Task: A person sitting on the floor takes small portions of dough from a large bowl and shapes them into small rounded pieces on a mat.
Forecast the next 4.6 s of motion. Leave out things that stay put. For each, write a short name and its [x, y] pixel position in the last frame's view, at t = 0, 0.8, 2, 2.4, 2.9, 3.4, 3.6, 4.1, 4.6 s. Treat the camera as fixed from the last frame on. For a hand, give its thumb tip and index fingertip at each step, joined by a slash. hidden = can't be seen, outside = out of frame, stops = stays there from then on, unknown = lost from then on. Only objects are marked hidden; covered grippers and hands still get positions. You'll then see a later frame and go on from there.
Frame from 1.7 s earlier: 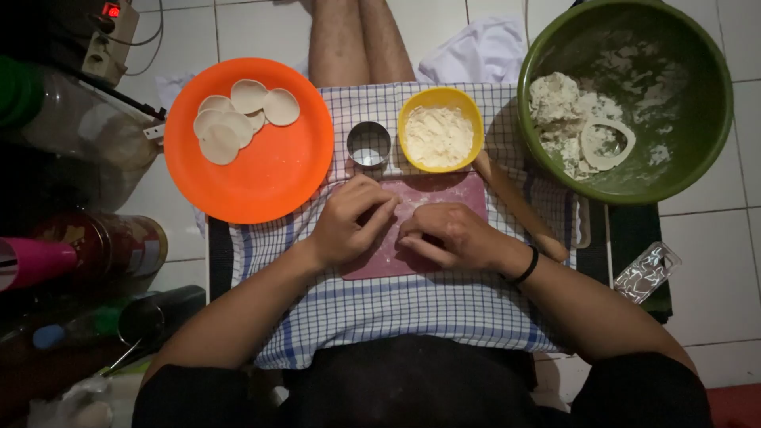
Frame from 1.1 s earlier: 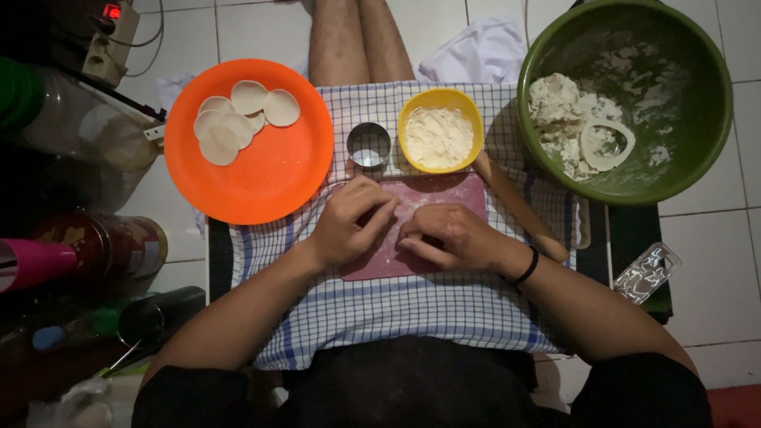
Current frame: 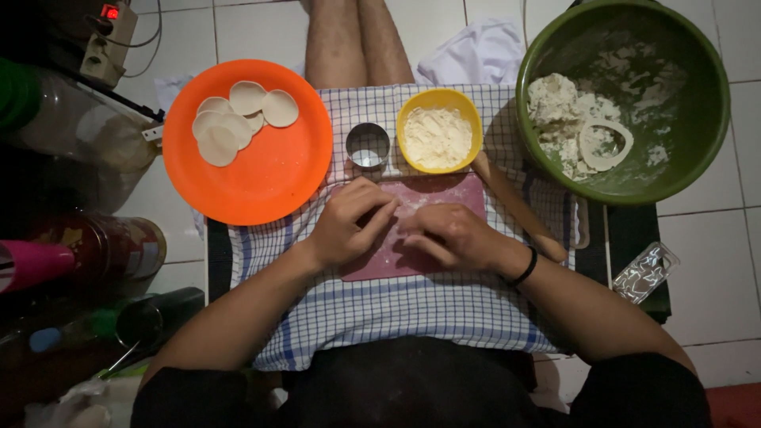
left hand: [395, 204]/[397, 206] [394, 209]/[402, 195] [413, 244]/[415, 226] [422, 245]/[427, 230] [416, 247]/[426, 237] [421, 253]/[424, 243] [422, 252]/[423, 244] [425, 254]/[425, 242] [416, 250]/[424, 238]
right hand: [407, 240]/[406, 233] [403, 236]/[402, 214] [406, 246]/[395, 202] [403, 247]/[400, 238] [401, 250]/[397, 242] [404, 257]/[402, 244] [405, 258]/[406, 248] [405, 257]/[404, 247] [402, 249]/[396, 238]

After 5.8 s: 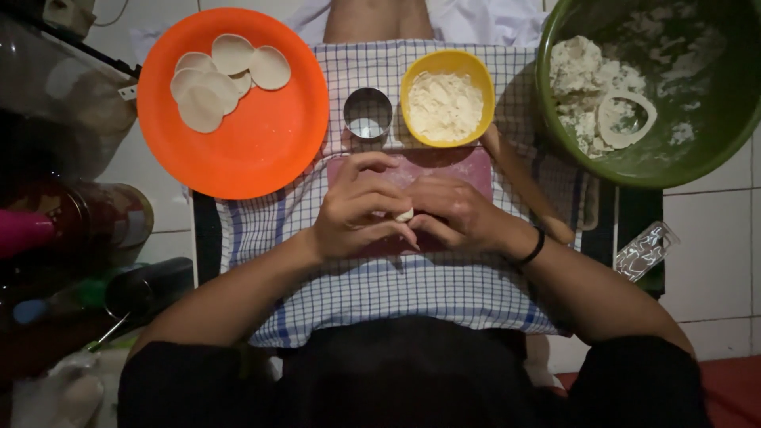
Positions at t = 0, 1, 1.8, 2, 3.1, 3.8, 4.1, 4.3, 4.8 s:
small white dough ball: [404, 215] [422, 219] [413, 213] [417, 214] hidden [404, 207] [412, 208] [411, 211] hidden
left hand: [416, 232]/[411, 205] [425, 224]/[430, 210] [418, 225]/[431, 197] [422, 222]/[426, 199] [425, 224]/[426, 209] [414, 220]/[413, 194] [418, 222]/[421, 192] [418, 226]/[417, 198] [419, 220]/[429, 198]
right hand: [407, 218]/[397, 207] [415, 217]/[423, 222] [417, 213]/[417, 218] [417, 210]/[415, 216] [411, 218]/[418, 217] [412, 213]/[404, 203] [415, 208]/[408, 202] [415, 211]/[412, 207] [414, 212]/[413, 214]

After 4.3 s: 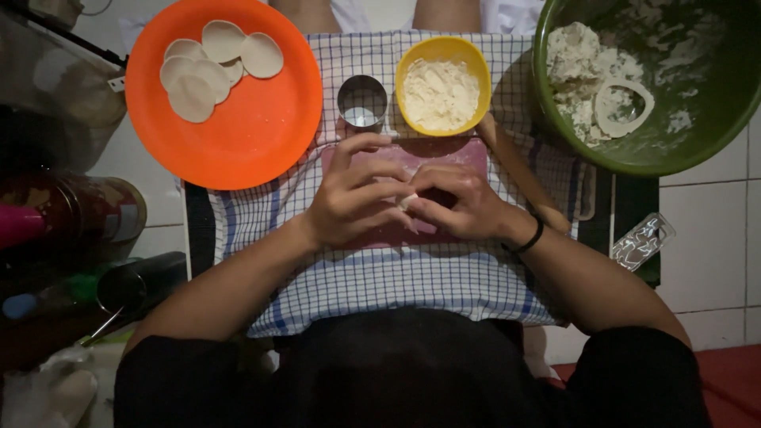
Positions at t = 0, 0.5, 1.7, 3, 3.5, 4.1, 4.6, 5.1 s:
left hand: [415, 217]/[414, 188] [415, 211]/[425, 189] [410, 198]/[419, 190] [436, 230]/[440, 222] [565, 117]/[566, 88] [627, 21]/outside [620, 33]/[605, 25] [602, 40]/[593, 33]
right hand: [411, 202]/[408, 198] [410, 203]/[409, 205] [396, 207]/[408, 211] [502, 233]/[523, 226] [625, 61]/[628, 34] [616, 71]/[620, 61] [617, 71]/[621, 65] [621, 70]/[624, 71]

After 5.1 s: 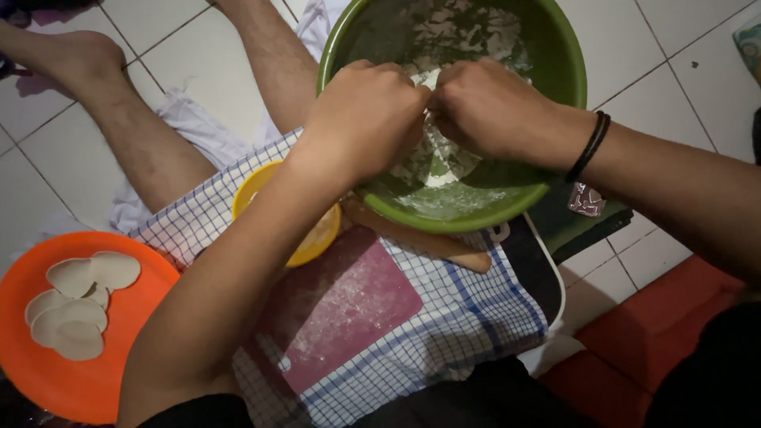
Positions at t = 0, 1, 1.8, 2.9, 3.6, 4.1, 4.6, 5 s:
small white dough ball: hidden hidden hidden [346, 222] [317, 354] [313, 359] [309, 365] [305, 369]
tiny white dough scrap: hidden hidden hidden [281, 348] [253, 358] [287, 396] hidden hidden
left hand: [406, 119]/[395, 114] [401, 122]/[387, 116] [398, 120]/[384, 113] [285, 362]/[270, 336] [268, 358]/[252, 358] [298, 395]/[289, 388] [252, 392]/[269, 360] [243, 383]/[256, 358]
right hand: [447, 122]/[452, 119] [444, 97]/[437, 88] [436, 118]/[438, 104] [363, 242]/[324, 197] [289, 386]/[277, 357] [293, 316]/[265, 318] [295, 355]/[270, 348] [295, 377]/[258, 368]

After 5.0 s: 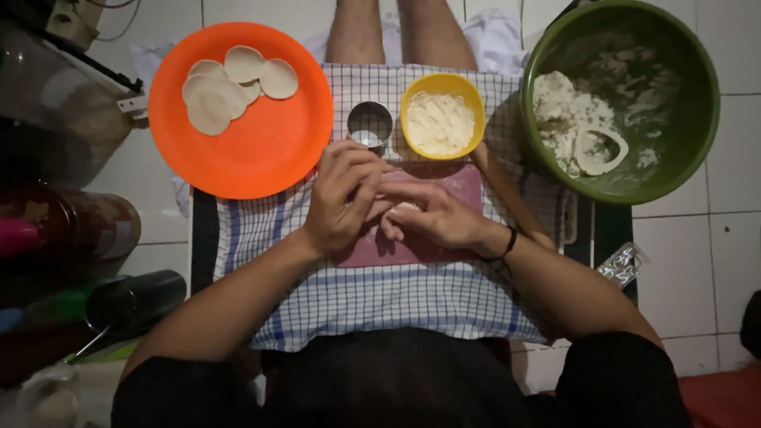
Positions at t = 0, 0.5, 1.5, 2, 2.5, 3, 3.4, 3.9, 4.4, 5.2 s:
small white dough ball: [407, 209] [403, 215] [397, 226] [389, 218] [381, 209] [405, 202] [405, 202] [393, 209] [387, 219] [407, 225]
left hand: [378, 175]/[390, 167] [377, 167]/[391, 166] [367, 165]/[382, 159] stops
right hand: [394, 211]/[369, 188] [418, 185]/[426, 232] [383, 233]/[360, 231] [399, 227]/[409, 256] [388, 216]/[366, 191] [396, 204]/[381, 197] [397, 212]/[382, 198] [402, 200]/[376, 190] [389, 213]/[369, 187] [391, 252]/[377, 218]

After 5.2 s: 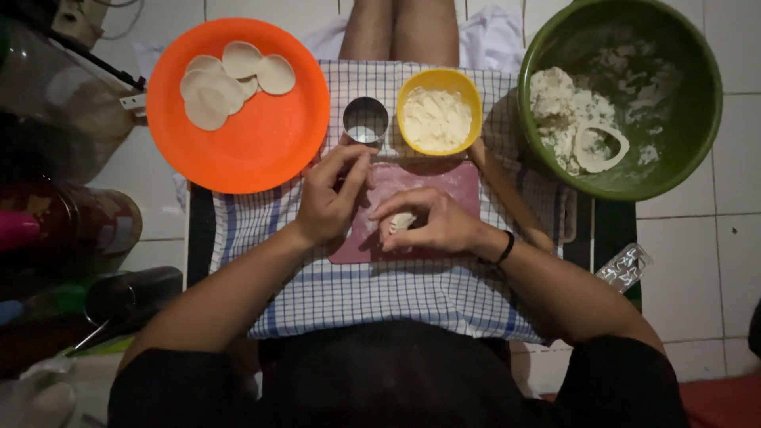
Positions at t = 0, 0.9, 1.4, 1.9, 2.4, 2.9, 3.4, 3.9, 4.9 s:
small white dough ball: [402, 221] hidden hidden [404, 215] [387, 216] [392, 206] [388, 207] [417, 210] [415, 220]
right hand: [386, 248]/[372, 214] [386, 207]/[361, 188] [396, 212]/[397, 234] [387, 222]/[383, 225] [379, 230]/[369, 167] [411, 186]/[382, 191] [399, 194]/[373, 190] [387, 214]/[380, 214] [404, 200]/[381, 191]

